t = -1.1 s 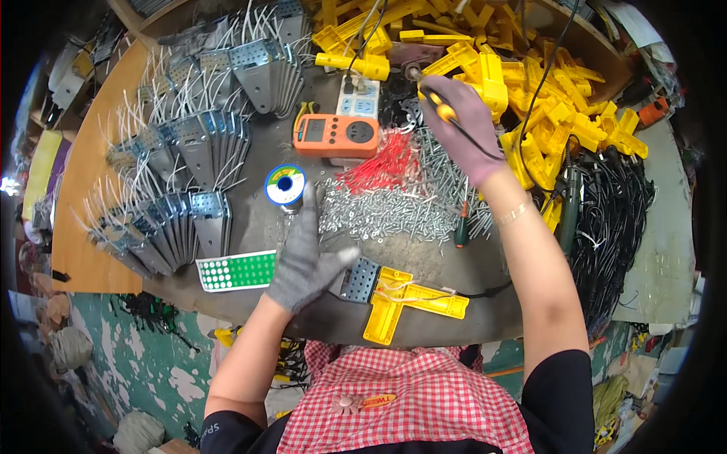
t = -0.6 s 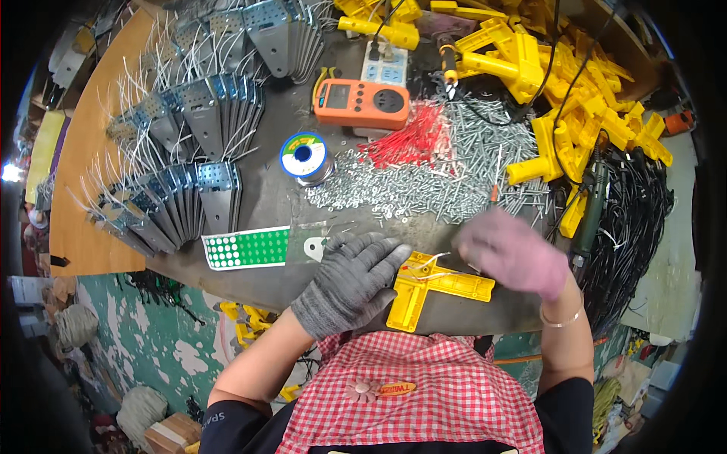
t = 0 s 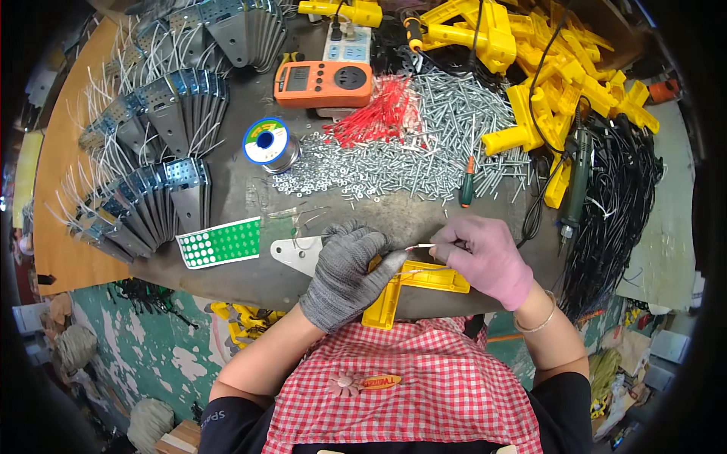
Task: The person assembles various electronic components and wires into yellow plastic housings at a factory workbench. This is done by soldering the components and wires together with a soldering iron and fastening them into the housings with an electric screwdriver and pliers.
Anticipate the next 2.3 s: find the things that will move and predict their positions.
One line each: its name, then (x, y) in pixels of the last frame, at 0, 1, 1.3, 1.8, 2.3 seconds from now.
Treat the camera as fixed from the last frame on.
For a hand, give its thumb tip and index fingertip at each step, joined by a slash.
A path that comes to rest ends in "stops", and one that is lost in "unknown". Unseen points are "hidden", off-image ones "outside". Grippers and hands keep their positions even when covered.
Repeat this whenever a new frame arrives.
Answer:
left hand: (397, 258)/(395, 245) (402, 291)/(402, 272) (400, 289)/(397, 276) (383, 303)/(396, 287) (383, 302)/(397, 285)
right hand: (436, 251)/(436, 244) (438, 288)/(432, 268) (437, 292)/(429, 283) (424, 260)/(419, 256) (406, 266)/(404, 261)

